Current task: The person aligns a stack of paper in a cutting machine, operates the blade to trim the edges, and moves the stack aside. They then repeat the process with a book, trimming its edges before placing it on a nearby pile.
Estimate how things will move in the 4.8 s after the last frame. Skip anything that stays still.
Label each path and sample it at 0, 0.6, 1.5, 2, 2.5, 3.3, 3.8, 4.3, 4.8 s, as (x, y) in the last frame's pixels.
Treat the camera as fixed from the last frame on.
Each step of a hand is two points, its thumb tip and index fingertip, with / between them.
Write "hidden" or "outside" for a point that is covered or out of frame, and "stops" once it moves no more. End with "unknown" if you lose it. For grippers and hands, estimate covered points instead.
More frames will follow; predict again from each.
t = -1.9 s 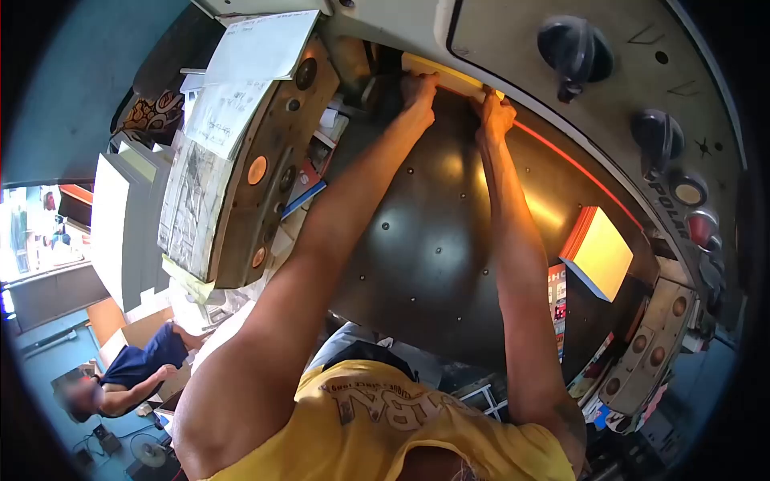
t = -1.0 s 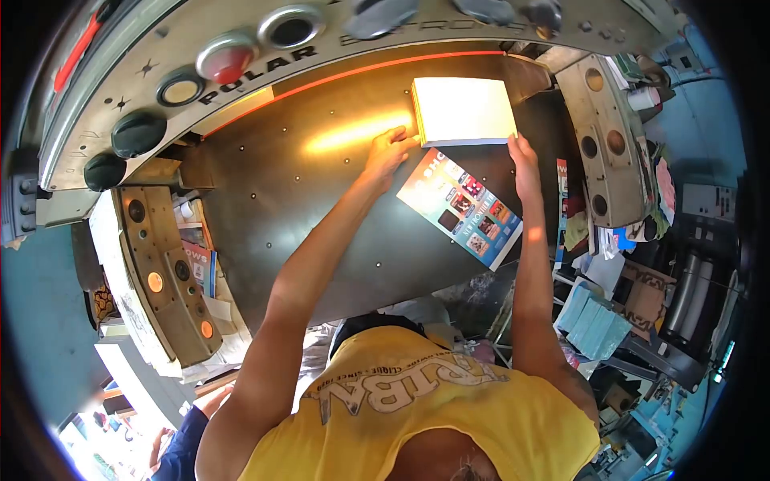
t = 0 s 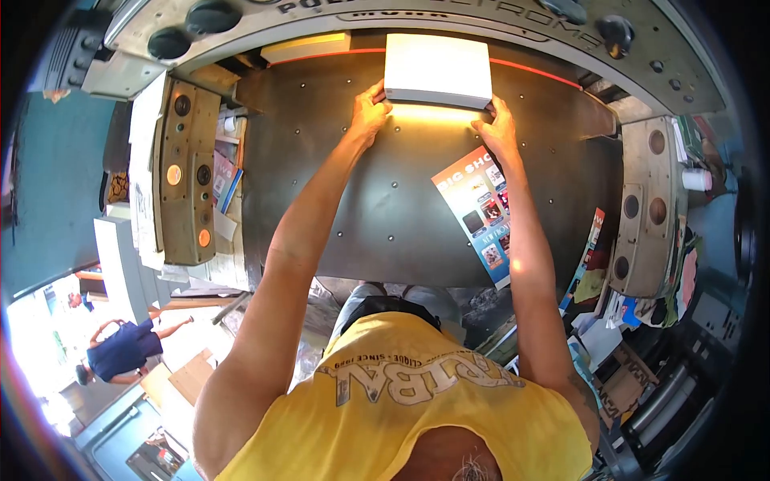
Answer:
white paper stack: (438, 71) (354, 110) (406, 52) (391, 41) (392, 41) (391, 41) (391, 40) hidden hidden
left hand: (392, 108)/(390, 79) (374, 182)/(368, 184) (366, 57)/(349, 57) (357, 52)/(336, 55) (359, 46)/(342, 57) (355, 54)/(337, 53) (354, 50)/(342, 54) (350, 50)/(340, 52) (348, 50)/(340, 57)
right hand: (476, 120)/(482, 91) (393, 72)/(409, 51) (438, 61)/(447, 65) (421, 31)/(438, 36) (411, 41)/(434, 33) (393, 63)/(402, 60) (410, 53)/(422, 52) (413, 53)/(426, 47) (401, 51)/(416, 40)

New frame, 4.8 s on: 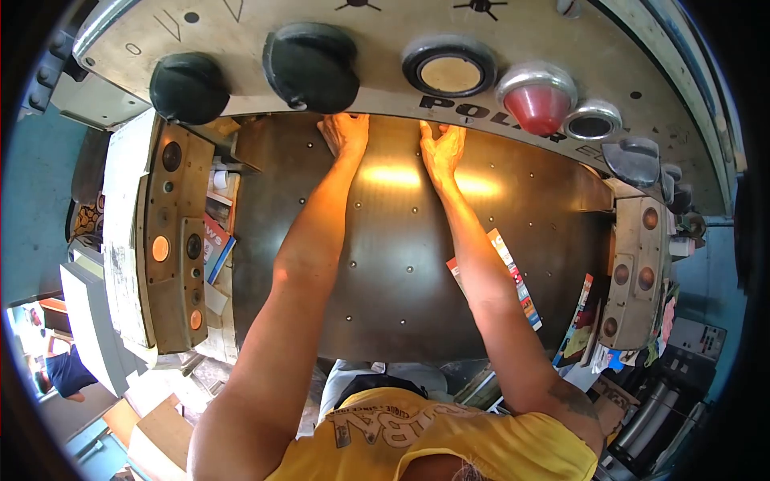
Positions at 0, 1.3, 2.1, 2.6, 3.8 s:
left hand: (365, 109)/(354, 116) (380, 108)/(360, 116) (331, 236)/(310, 219) (239, 307)/(214, 286) (305, 147)/(304, 140)
right hand: (427, 122)/(444, 112) (428, 116)/(435, 127) (383, 191)/(393, 182) (233, 234)/(240, 239) (393, 249)/(398, 246)

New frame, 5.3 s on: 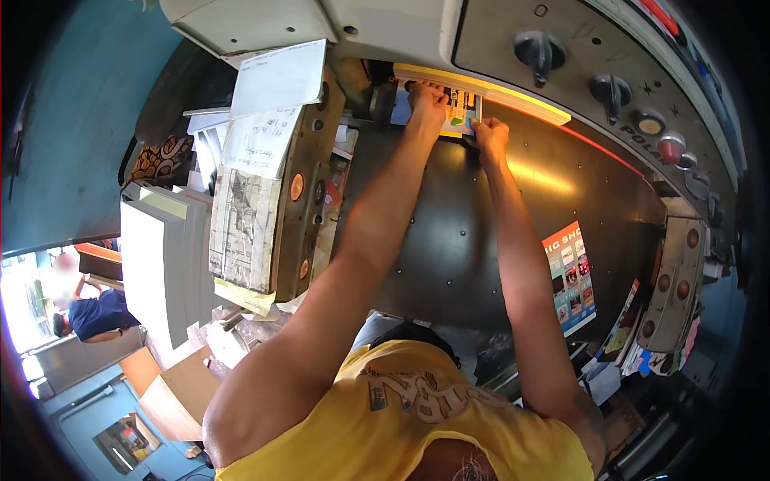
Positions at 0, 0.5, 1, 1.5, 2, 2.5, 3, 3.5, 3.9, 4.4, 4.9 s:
red and blue BIG SHOT flyer: (567, 280) (567, 280) (567, 280) (567, 280) (574, 274) (575, 192) (552, 150) (539, 141) stops
left hand: (439, 88)/(433, 74) (441, 89)/(433, 75) (439, 88)/(429, 75) (439, 88)/(434, 75) (520, 117)/(518, 110) (524, 111)/(520, 103) (523, 114)/(513, 98) (528, 113)/(514, 98) (528, 117)/(524, 108) (460, 75)/(466, 77) (443, 76)/(451, 77)
right hand: (470, 118)/(474, 123) (469, 120)/(476, 126) (461, 116)/(472, 119) (469, 123)/(480, 126) (535, 284)/(560, 270) (536, 212)/(550, 189) (518, 168)/(525, 142) (504, 164)/(508, 135) (506, 169)/(509, 145) (505, 169)/(512, 144) (500, 161)/(508, 138)

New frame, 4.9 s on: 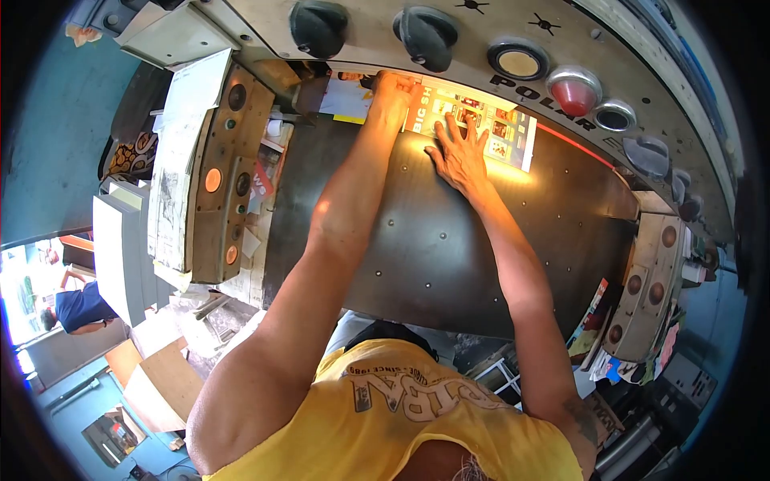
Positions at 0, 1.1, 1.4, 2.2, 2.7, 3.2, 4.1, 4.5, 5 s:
left hand: (385, 67)/(395, 67) (422, 135)/(422, 112) (412, 115)/(409, 99) (376, 81)/(366, 77) (367, 69)/(356, 64) (383, 74)/(362, 77) (453, 88)/(440, 86) (458, 89)/(440, 90) (460, 89)/(440, 90)
right hand: (431, 149)/(439, 124) (433, 147)/(442, 126) (454, 135)/(462, 119) (455, 100)/(453, 90) (452, 89)/(465, 83) (452, 94)/(461, 94) (509, 322)/(500, 305) (503, 319)/(493, 304) (497, 324)/(493, 314)

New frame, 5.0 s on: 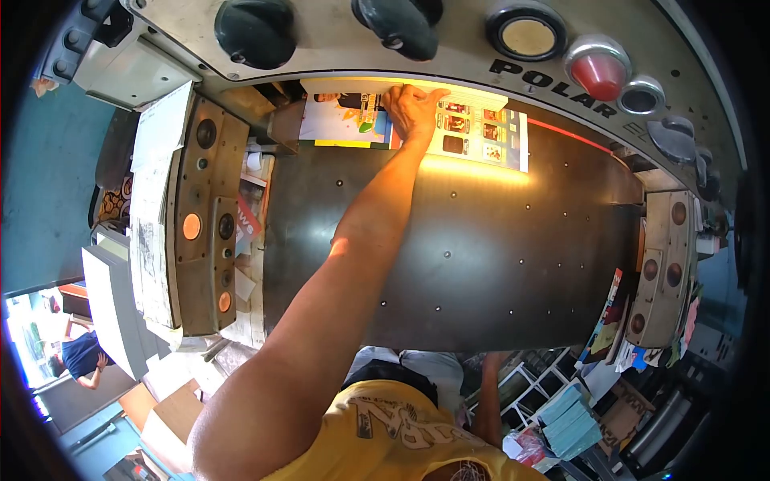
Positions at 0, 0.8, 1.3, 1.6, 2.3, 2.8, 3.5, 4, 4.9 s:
left hand: (444, 94)/(423, 99) (445, 94)/(424, 99) (445, 95)/(424, 99) (442, 92)/(423, 96) (443, 91)/(424, 101) (448, 141)/(429, 113) (444, 96)/(419, 98) (445, 95)/(420, 98) (396, 276)/(393, 241)
right hand: (514, 334)/(509, 324) (522, 331)/(510, 316) (517, 325)/(501, 311) (518, 325)/(503, 310) (521, 329)/(505, 316) (519, 329)/(508, 319) (518, 328)/(504, 313) (509, 330)/(498, 319) (549, 362)/(569, 335)

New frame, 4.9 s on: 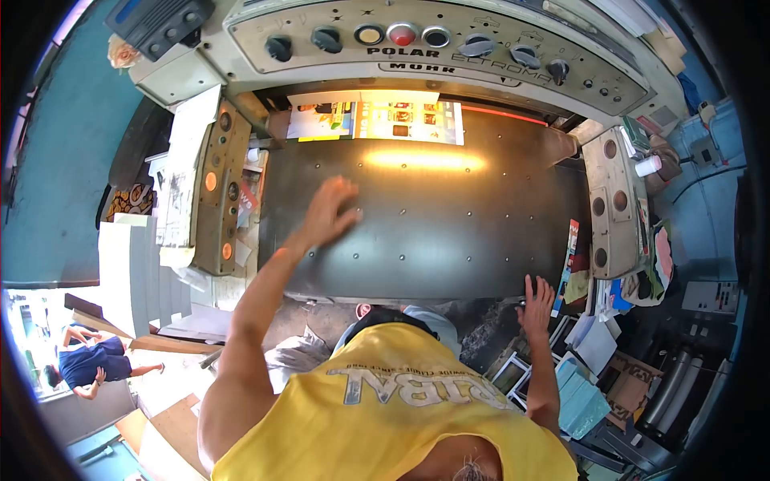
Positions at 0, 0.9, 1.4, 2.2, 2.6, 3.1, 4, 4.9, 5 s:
booklet with a man's portrait: (320, 121) (320, 121) (320, 121) (320, 121) (320, 121) (325, 127) (365, 234) (342, 230) (345, 236)
bunch of white paper strips: hidden hidden hidden (396, 116) (396, 116) (397, 110) (412, 217) (470, 290) (458, 315)
bunch of white paper strips: hidden hidden hidden (321, 113) (321, 113) (337, 108) (376, 258) hidden hidden
left hand: (359, 217)/(354, 191) (309, 308)/(314, 266) (308, 309)/(314, 268) (308, 309)/(312, 268) (314, 231)/(315, 195) (325, 124)/(331, 102) (357, 249)/(367, 240) (332, 237)/(320, 211) (334, 241)/(322, 215)
right hand: (521, 309)/(530, 275) (528, 301)/(527, 274) (527, 302)/(526, 273) (528, 307)/(527, 276) (489, 241)/(489, 211) (417, 126)/(417, 105) (430, 246)/(432, 229) (444, 304)/(464, 308) (427, 332)/(444, 333)

